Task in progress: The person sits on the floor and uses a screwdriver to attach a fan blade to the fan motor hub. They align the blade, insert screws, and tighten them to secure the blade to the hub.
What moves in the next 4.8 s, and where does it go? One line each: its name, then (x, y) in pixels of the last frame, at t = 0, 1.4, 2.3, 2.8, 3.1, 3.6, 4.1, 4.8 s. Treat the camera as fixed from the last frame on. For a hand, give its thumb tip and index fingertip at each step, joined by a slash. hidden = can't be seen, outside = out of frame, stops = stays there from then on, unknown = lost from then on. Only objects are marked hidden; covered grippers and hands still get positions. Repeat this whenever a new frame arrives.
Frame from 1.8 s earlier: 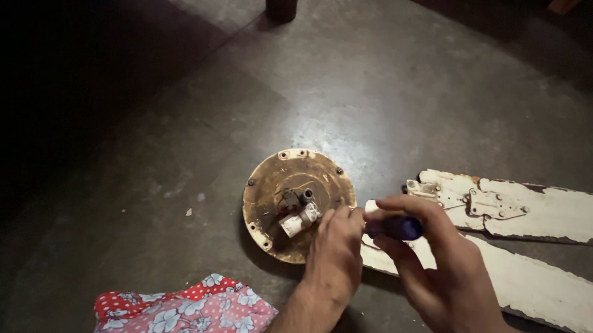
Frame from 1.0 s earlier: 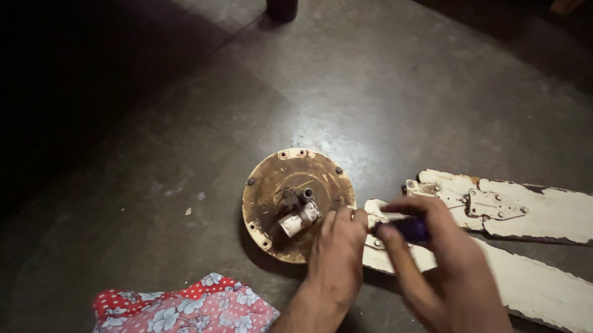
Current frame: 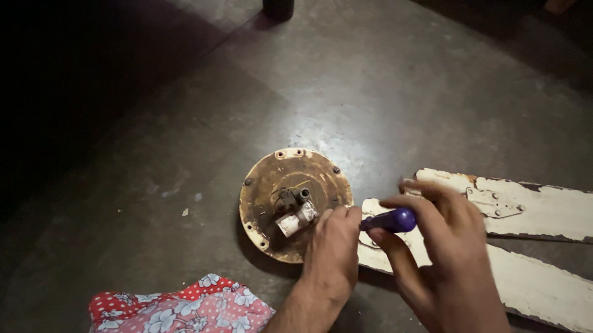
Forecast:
screwdriver with blue handle: (389, 221) (449, 204) (419, 217) (417, 226) (414, 235) (429, 219) (417, 241) (447, 241)
round rusty fan motor hub: (296, 204) (296, 204) (296, 204) (300, 202) (298, 201) (291, 210) (296, 198) (322, 213)
chipped white fan blade: (511, 282) (511, 282) (515, 274) (422, 258) (387, 253) (399, 255) (381, 248) (411, 246)
left hand: (350, 231)/(358, 224) (338, 232)/(351, 222) (285, 168)/(270, 170) (322, 192)/(296, 170) (318, 193)/(292, 167) (385, 265)/(376, 232) (354, 209)/(346, 198) (284, 178)/(270, 186)
right hand: (380, 238)/(393, 204) (432, 205)/(447, 185) (409, 225)/(416, 196) (408, 235)/(419, 235) (405, 246)/(409, 240) (410, 228)/(422, 218) (397, 259)/(411, 242) (431, 259)/(444, 241)

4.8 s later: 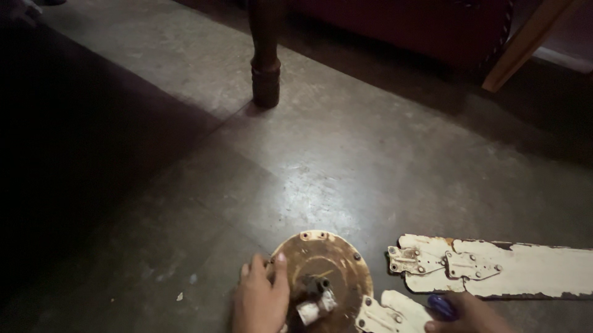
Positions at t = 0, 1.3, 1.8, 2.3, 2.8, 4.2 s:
screwdriver with blue handle: (441, 306) (439, 264) (454, 227) (373, 214) (259, 220) (298, 241)
round rusty fan motor hub: (319, 289) (337, 289) (341, 289) (338, 285) (342, 297) (341, 296)
chipped white fan blade: (408, 317) (435, 329) stops
chipped white fan blade: (510, 268) (536, 270) (539, 245) (461, 229) (329, 241) (188, 238)
left hand: (280, 257)/(267, 265) (300, 266)/(285, 286) (303, 265)/(290, 282) (303, 259)/(291, 278) (329, 280)/(309, 249) (186, 207)/(185, 202)
right hand: (429, 328)/(438, 306) (440, 299)/(428, 230) (439, 264)/(443, 197) (365, 260)/(371, 171) (257, 286)/(256, 142) (268, 236)/(269, 245)

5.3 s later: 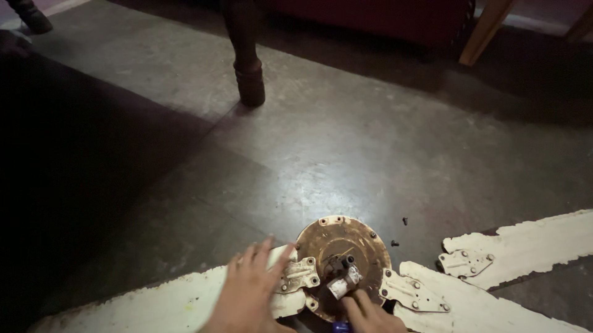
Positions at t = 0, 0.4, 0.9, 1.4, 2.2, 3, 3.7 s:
screwdriver with blue handle: (343, 327) (331, 330) (338, 306) (333, 303) (333, 298) (375, 298) (396, 292)
round rusty fan motor hub: (341, 269) (336, 271) (340, 257) (343, 255) (343, 251) (344, 261) (344, 261)
chipped white fan blade: (176, 303) (172, 309) (193, 313) (216, 314) (220, 310) (201, 308) (209, 287)
left hand: (296, 326)/(285, 243) (284, 316)/(297, 239) (288, 307)/(278, 237) (286, 313)/(278, 246) (282, 312)/(272, 244) (283, 306)/(265, 235) (307, 275)/(302, 220)
right hand: (354, 316)/(345, 294) (344, 313)/(341, 297) (322, 307)/(342, 285) (316, 307)/(339, 285) (318, 304)/(338, 280) (357, 316)/(376, 277) (401, 318)/(400, 263)

